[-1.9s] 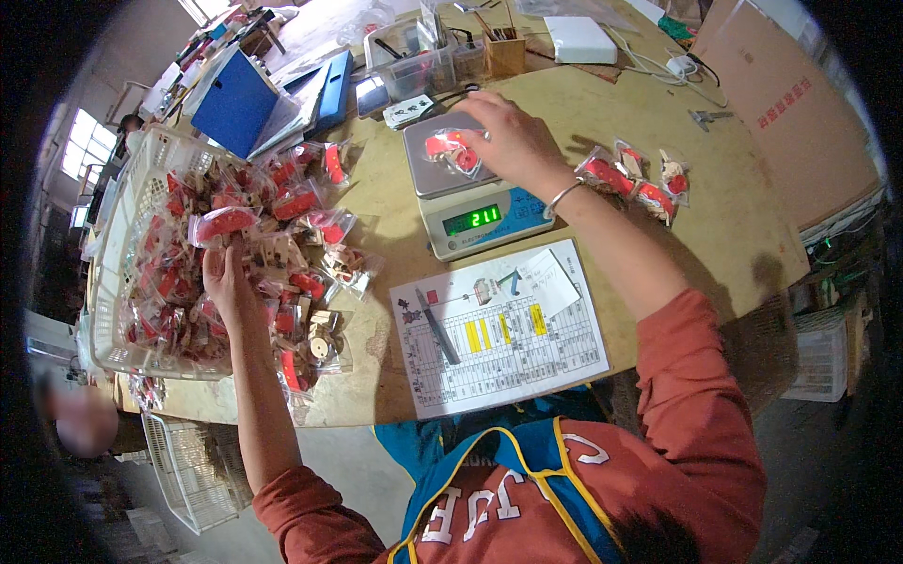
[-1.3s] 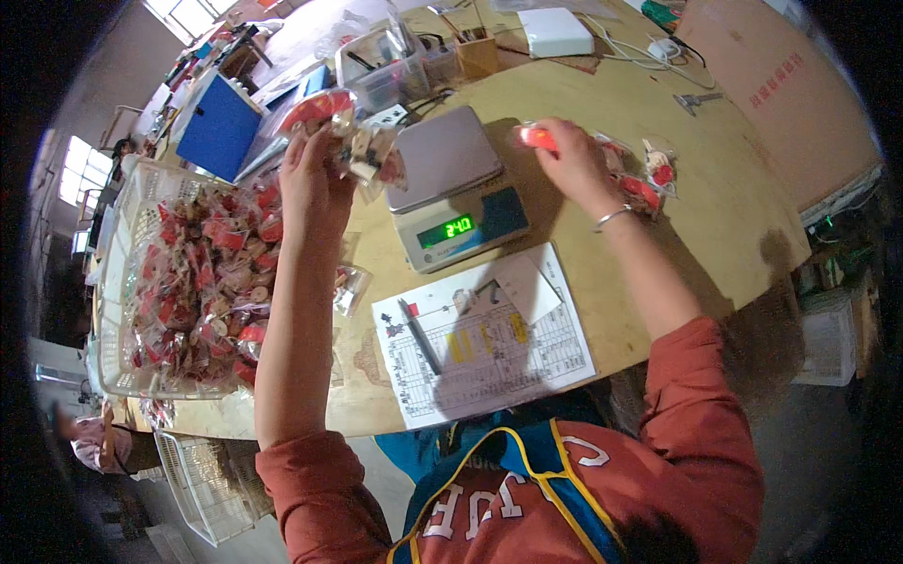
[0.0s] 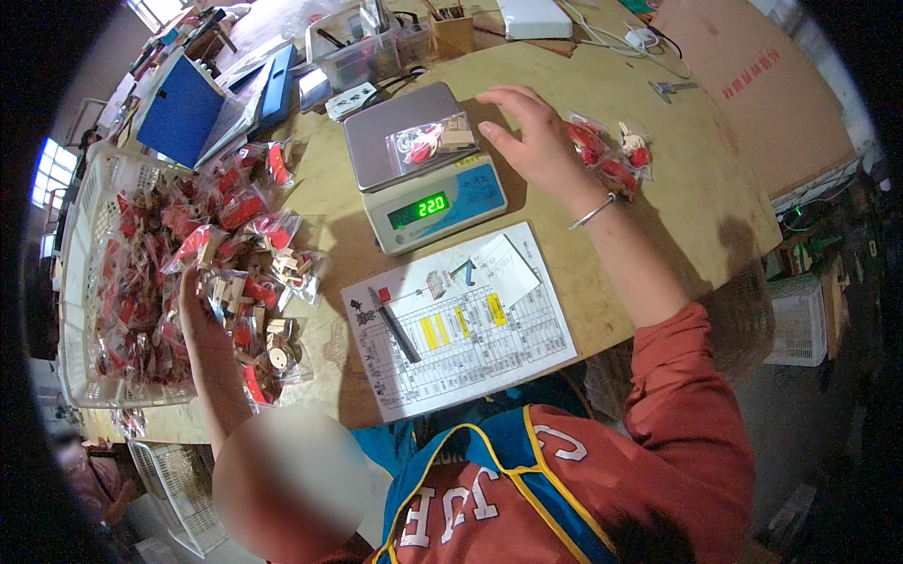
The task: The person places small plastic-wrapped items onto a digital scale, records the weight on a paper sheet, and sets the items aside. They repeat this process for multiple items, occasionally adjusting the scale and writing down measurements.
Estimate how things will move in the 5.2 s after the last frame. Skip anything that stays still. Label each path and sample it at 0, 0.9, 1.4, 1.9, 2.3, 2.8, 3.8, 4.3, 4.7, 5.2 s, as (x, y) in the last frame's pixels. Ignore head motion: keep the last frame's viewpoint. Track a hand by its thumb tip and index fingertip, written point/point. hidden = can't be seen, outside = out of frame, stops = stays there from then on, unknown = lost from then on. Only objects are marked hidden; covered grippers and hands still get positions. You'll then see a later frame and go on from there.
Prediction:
clear packet of wooden parts with red piece: (432, 142) (552, 152) (557, 146) (563, 139) (563, 139) (563, 139) (563, 139) (563, 139) hidden hidden
clear packet of wooden parts with red starred piece: (195, 248) (393, 127) (399, 130) (399, 130) (403, 129) (428, 115) (330, 347) (310, 377) (310, 378) (407, 347)
clear packet of wooden blocks: hidden hidden (282, 238) (245, 279) (277, 231) (359, 145) (404, 133) (393, 134) (483, 107) (558, 132)
left hand: (196, 254)/(213, 246) (383, 125)/(389, 131) (251, 227)/(271, 214) (214, 267)/(229, 257) (240, 210)/(262, 202) (323, 129)/(331, 121) (298, 339)/(318, 314) (300, 375)/(299, 357) (305, 376)/(304, 360) (426, 358)/(397, 308)
right hand: (483, 126)/(483, 98) (569, 150)/(561, 132) (504, 142)/(500, 101) (401, 143)/(387, 115) (423, 133)/(419, 103) (450, 120)/(443, 102) (388, 295)/(369, 246) (401, 151)/(399, 114) (492, 111)/(494, 101) (560, 141)/(565, 108)

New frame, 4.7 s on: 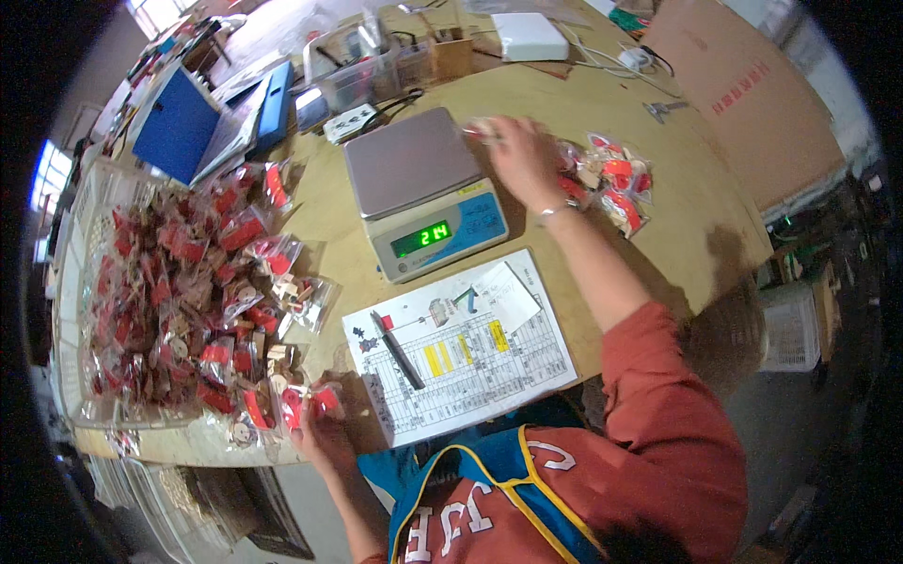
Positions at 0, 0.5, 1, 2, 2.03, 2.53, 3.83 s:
clear packet of wooden parts with red starred piece: (312, 403) (412, 375) (456, 360) stops
clear packet of wooden blocks: (483, 133) (558, 157) stops
clear packet of wooden parts with red piece: (302, 298) (302, 298) (302, 298) (373, 131) (383, 130) (403, 145) (585, 176)
clear packet of wooden parts with red piece: hidden hidden hidden hidden hidden (282, 208) (515, 166)
left hand: (306, 401)/(304, 385) (431, 384)/(400, 335) (298, 314)/(292, 270) (323, 117)/(332, 119) (335, 119)/(341, 120) (267, 198)/(269, 180) (380, 149)/(356, 132)
right hand: (491, 136)/(494, 126) (559, 167)/(564, 133) (503, 188)/(495, 151) (552, 196)/(546, 170) (555, 196)/(550, 170) (561, 190)/(559, 166) (590, 168)/(585, 148)

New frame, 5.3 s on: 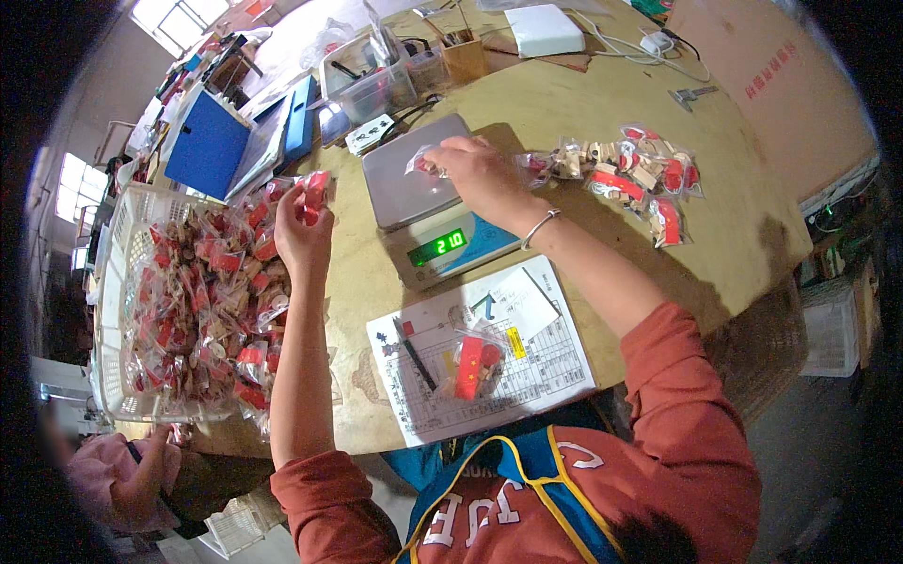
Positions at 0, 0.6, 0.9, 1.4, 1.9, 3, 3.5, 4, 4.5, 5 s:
clear packet of wooden parts with red strip: (427, 164) (487, 139) (482, 144) (443, 158) (400, 170) stops
clear packet of wooden parts with red piece: (312, 195) (409, 159) (410, 161) (413, 159) (327, 252) (330, 346) stops
left hand: (324, 212)/(305, 190) (401, 173)/(362, 140) (359, 204)/(320, 176) (423, 175)/(390, 134) (345, 257)/(322, 241) (341, 354)/(318, 342) (338, 355)/(314, 343) stops
right hand: (449, 171)/(427, 157) (496, 151)/(484, 122) (493, 155)/(482, 124) (462, 160)/(445, 126) (426, 175)/(414, 146) (466, 111)/(460, 94) (548, 139)/(542, 120) (498, 141)/(490, 122) (397, 174)/(384, 146) (407, 174)/(393, 150)

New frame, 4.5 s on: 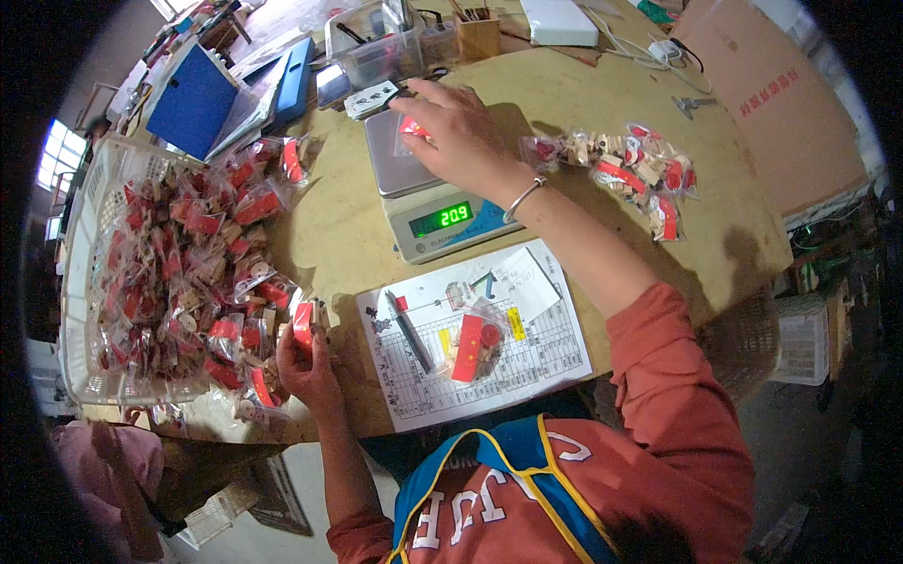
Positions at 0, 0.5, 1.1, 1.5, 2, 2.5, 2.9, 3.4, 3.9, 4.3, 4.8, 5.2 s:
clear packet of wooden parts with red strip: (415, 131) (424, 131) (534, 141) (583, 143) (595, 145) (600, 138) stops
clear packet of wooden parts with red piece: (305, 321) (306, 325) (387, 164) (434, 126) (422, 138) stops
left hand: (313, 333)/(291, 321) (313, 336)/(291, 322) (393, 189)/(364, 161) (441, 131)/(424, 111) (238, 406)/(209, 420) (204, 381)/(198, 395) (203, 351)/(200, 376) (194, 357)/(192, 368) stops
right hand: (406, 138)/(397, 107) (415, 140)/(404, 114) (548, 153)/(533, 137) (593, 156)/(587, 135) (600, 150)/(602, 126) (608, 145)/(609, 122) stops

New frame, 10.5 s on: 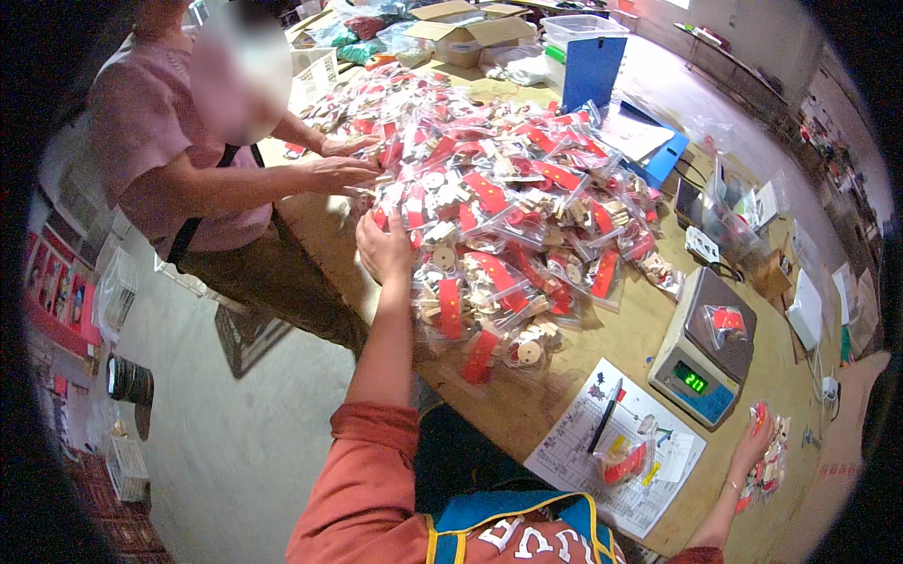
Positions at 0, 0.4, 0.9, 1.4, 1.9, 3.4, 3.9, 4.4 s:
left hand: (392, 213)/(367, 212) (429, 193)/(395, 164) (481, 208)/(452, 166) (446, 288)/(408, 252) (436, 281)/(402, 254) stops

